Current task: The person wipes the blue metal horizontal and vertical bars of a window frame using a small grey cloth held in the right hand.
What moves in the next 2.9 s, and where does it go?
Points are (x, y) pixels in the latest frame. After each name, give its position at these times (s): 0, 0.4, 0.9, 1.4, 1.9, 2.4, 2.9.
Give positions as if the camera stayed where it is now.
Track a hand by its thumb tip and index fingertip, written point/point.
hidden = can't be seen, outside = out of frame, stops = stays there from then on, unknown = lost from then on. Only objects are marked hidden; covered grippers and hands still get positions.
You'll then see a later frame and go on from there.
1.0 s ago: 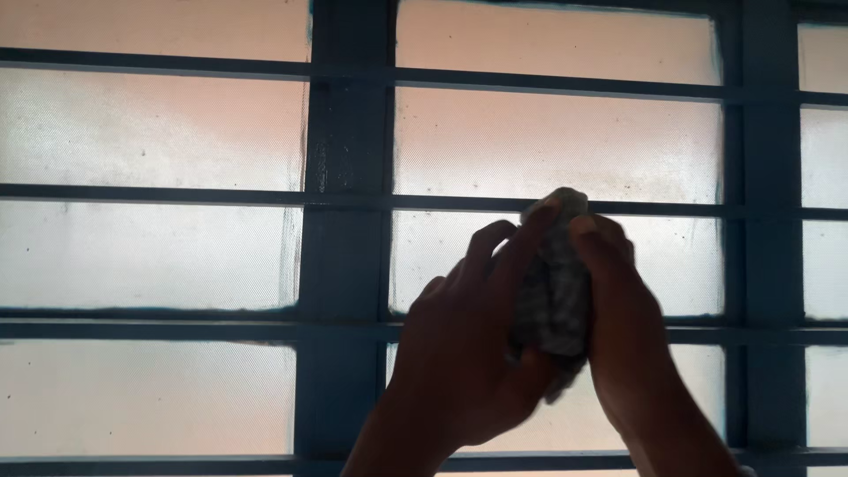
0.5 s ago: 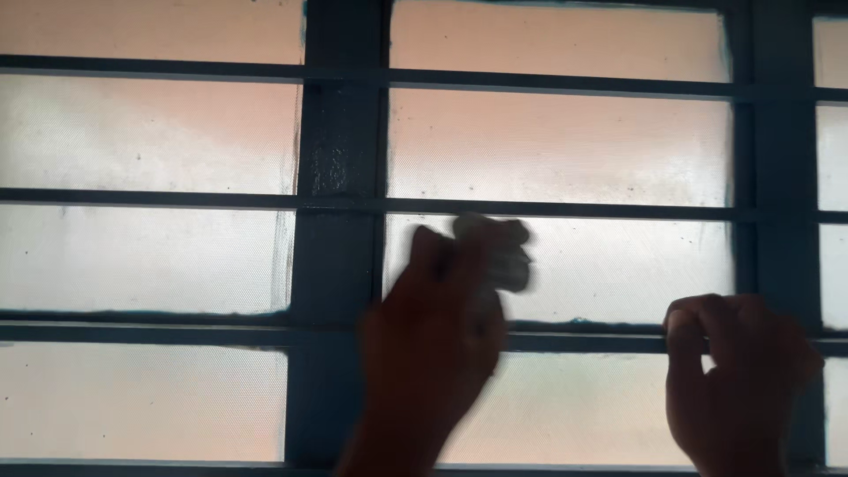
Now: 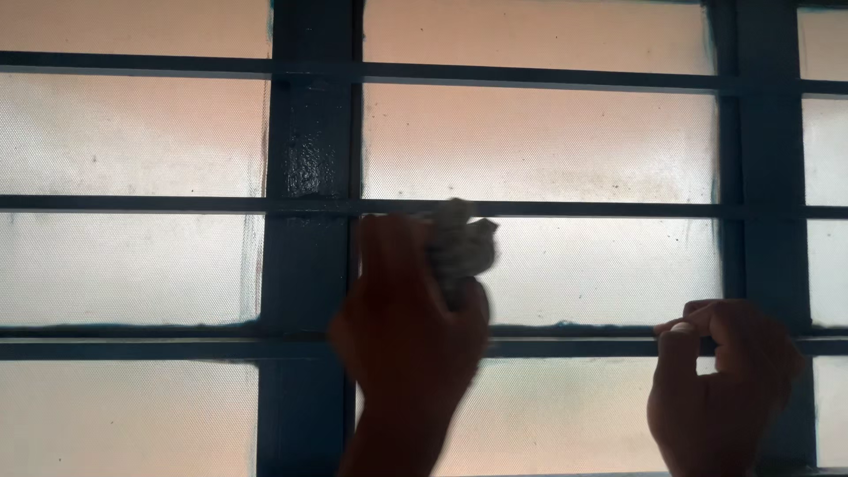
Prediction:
small grey cloth: (460, 252) (449, 248) (426, 243) (411, 241) (397, 240) (432, 244) (463, 248)
left hand: (457, 267)/(430, 239) (449, 255)/(420, 235) (436, 246)/(395, 224) (416, 251)/(376, 225) (404, 246)/(367, 213) (435, 265)/(399, 226) (455, 273)/(432, 242)
right hand: (688, 318)/(679, 339) (693, 321)/(682, 348) (693, 323)/(686, 339) (686, 325)/(674, 342) (683, 325)/(674, 346) (681, 320)/(670, 336) (670, 325)/(666, 335)

